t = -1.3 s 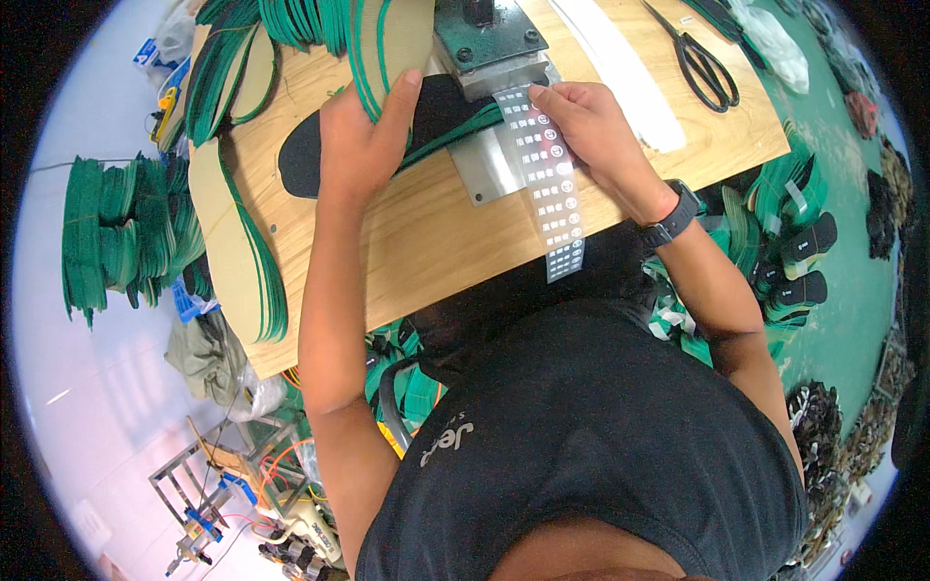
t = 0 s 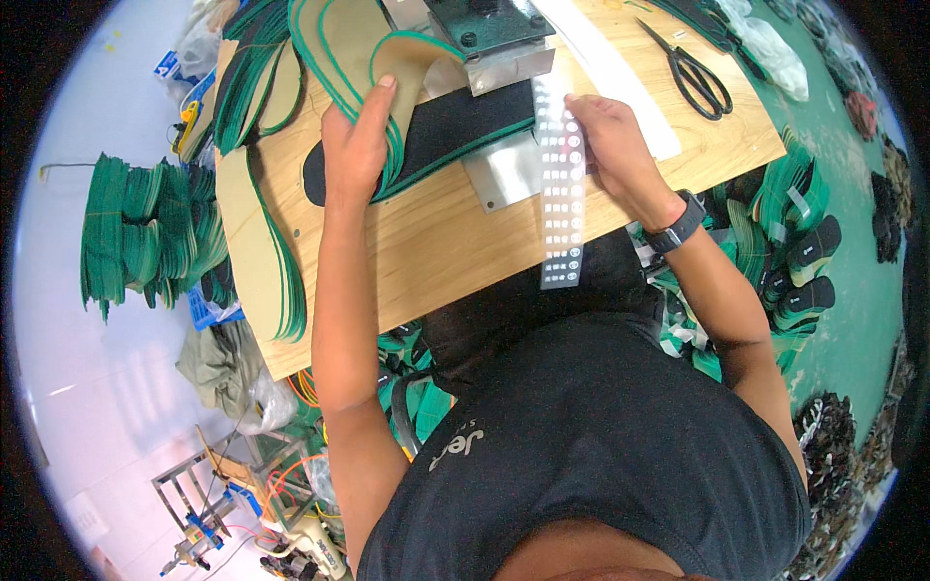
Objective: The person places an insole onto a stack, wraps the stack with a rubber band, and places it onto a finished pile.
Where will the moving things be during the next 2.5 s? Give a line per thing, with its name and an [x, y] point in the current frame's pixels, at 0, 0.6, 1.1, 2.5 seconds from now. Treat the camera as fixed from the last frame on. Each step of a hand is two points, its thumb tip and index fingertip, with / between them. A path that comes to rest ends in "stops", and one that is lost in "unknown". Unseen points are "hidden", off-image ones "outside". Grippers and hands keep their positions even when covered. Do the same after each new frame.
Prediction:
left hand: [386, 78]/[392, 80] [388, 81]/[396, 93] [410, 89]/[409, 106] [386, 107]/[379, 91]
right hand: [565, 95]/[561, 122] [535, 108]/[538, 138] stops

